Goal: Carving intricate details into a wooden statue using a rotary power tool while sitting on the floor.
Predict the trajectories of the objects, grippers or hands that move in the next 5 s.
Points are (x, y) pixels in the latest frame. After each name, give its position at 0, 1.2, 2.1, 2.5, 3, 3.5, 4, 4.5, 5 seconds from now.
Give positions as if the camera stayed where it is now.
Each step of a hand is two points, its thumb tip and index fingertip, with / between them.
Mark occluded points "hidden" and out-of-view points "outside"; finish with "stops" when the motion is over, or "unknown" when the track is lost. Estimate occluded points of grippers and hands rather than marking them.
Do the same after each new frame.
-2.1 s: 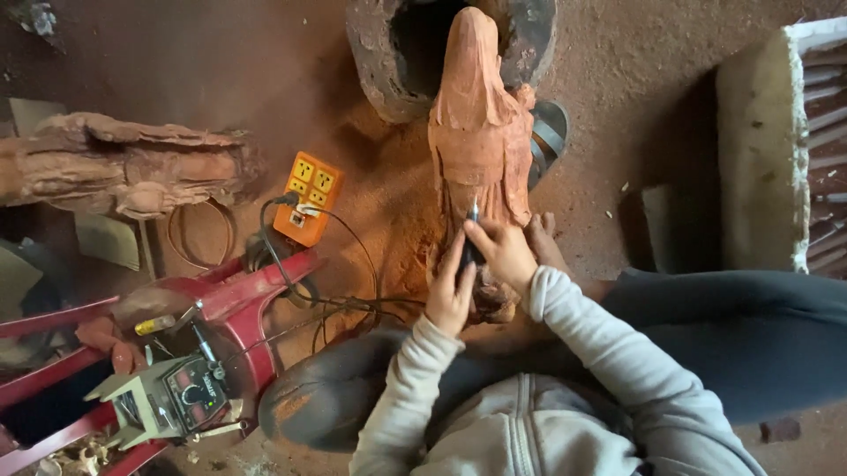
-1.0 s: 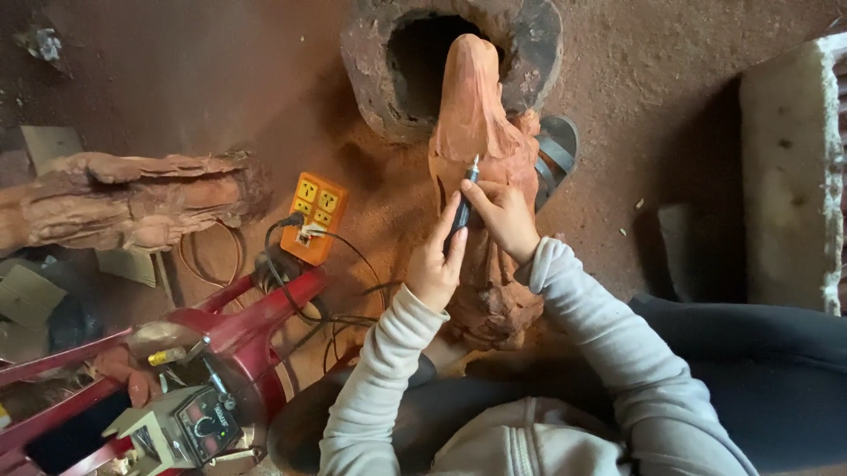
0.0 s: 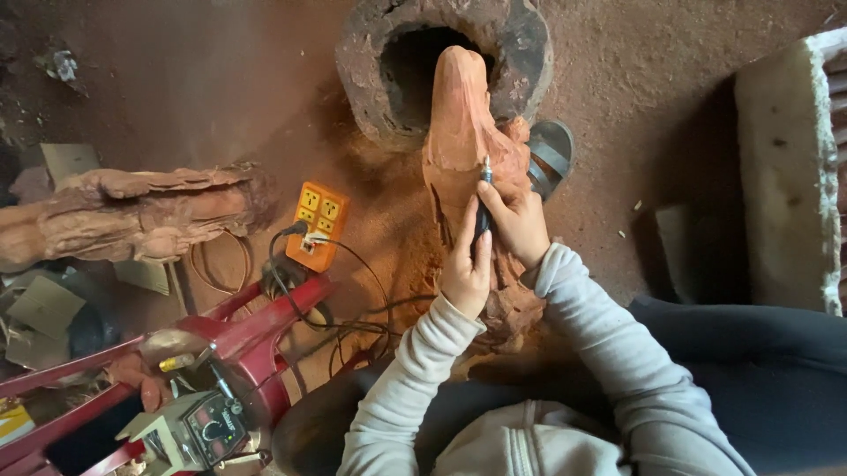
dark handheld rotary carving tool: (483, 209) (478, 222) (516, 223) (510, 223) (502, 267) (464, 360) (473, 359) (476, 351) (486, 358)
left hand: (489, 238)/(477, 200) (477, 233)/(461, 198) (530, 233)/(502, 198) (525, 229)/(497, 198) (510, 290)/(487, 248) (462, 385)/(458, 352) (473, 380)/(471, 349) (477, 366)/(482, 333) (488, 378)/(488, 336)
right hand: (481, 187)/(485, 212) (469, 181)/(476, 210) (499, 180)/(508, 203) (490, 182)/(503, 206) (502, 242)/(504, 257) (469, 347)/(471, 364) (471, 344)/(481, 357) (480, 334)/(483, 345) (492, 332)/(491, 345)

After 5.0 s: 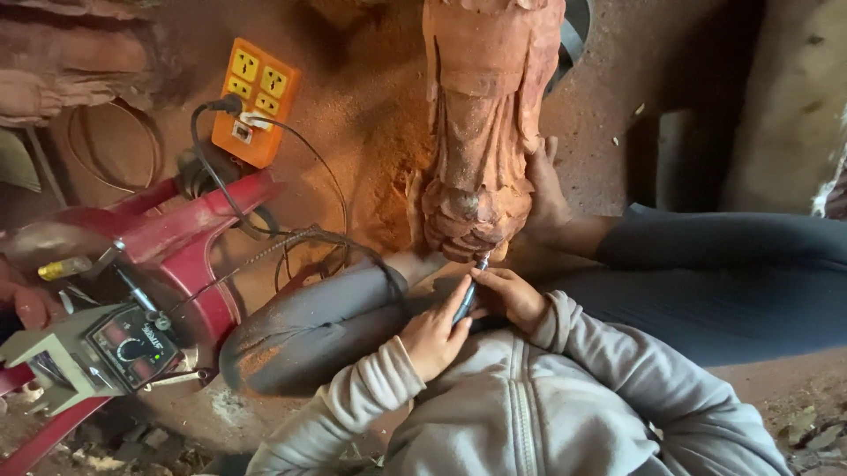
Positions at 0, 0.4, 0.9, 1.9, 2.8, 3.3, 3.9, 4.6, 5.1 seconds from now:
dark handheld rotary carving tool: (464, 299) (474, 297) (475, 296) (454, 299) (468, 290) (452, 292) (445, 296) (423, 276) (421, 267)
left hand: (469, 321)/(470, 276) (479, 319)/(480, 273) (480, 318)/(481, 272) (455, 322)/(461, 278) (470, 311)/(473, 267) (453, 314)/(459, 271) (444, 322)/(449, 277) (417, 289)/(433, 260) (411, 280)/(432, 255)
right hand: (471, 271)/(467, 283) (482, 268)/(476, 282) (482, 268)/(476, 284) (464, 271)/(464, 289) (476, 261)/(472, 277) (462, 263)/(462, 280) (451, 268)/(454, 287) (447, 259)/(444, 273) (448, 255)/(443, 268)

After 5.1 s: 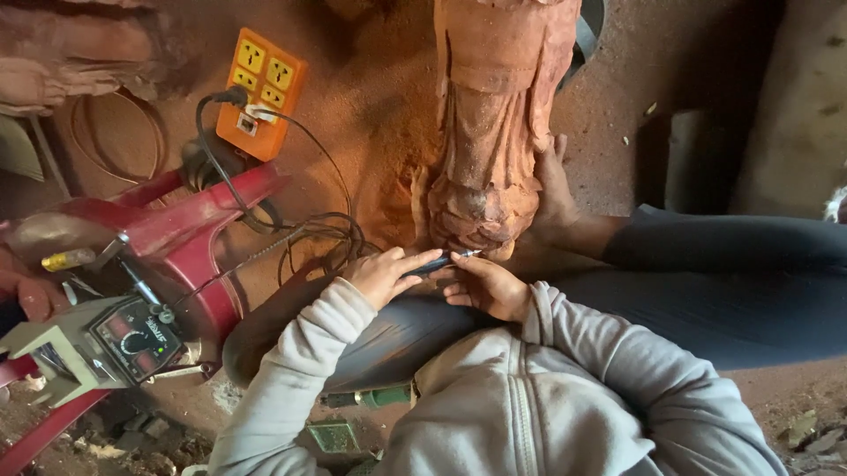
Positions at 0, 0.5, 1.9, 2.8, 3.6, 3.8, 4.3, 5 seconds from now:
dark handheld rotary carving tool: (429, 266) (440, 280) (440, 282) (454, 278) (449, 276) (448, 276) (451, 275) (444, 275)
left hand: (418, 279)/(439, 254) (436, 299)/(447, 265) (438, 304)/(442, 266) (456, 301)/(457, 263) (453, 297)/(452, 259) (450, 297)/(448, 261) (454, 297)/(453, 260) (447, 297)/(445, 260)

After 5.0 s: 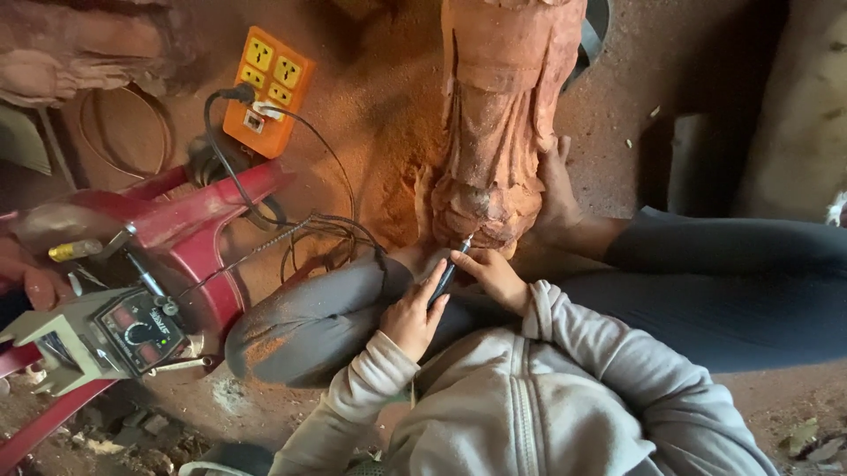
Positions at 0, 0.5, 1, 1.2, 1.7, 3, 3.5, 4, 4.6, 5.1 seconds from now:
dark handheld rotary carving tool: (445, 276) (453, 277) (462, 282) (466, 281) (464, 279) (466, 266) (466, 266) (468, 276) (475, 240) (516, 245)
left hand: (447, 299)/(446, 262) (460, 300)/(459, 261) (465, 305)/(465, 268) (472, 301)/(471, 264) (471, 300)/(469, 262) (470, 294)/(460, 256) (469, 294)/(461, 254) (478, 301)/(466, 261) (479, 266)/(467, 229) (532, 269)/(500, 223)
right hand: (454, 254)/(460, 276) (460, 257)/(467, 277) (470, 260)/(475, 280) (473, 257)/(478, 278) (469, 256)/(472, 277) (465, 245)/(472, 269) (467, 248)/(473, 270) (469, 250)/(476, 271) (474, 217)/(494, 236) (500, 217)/(507, 213)

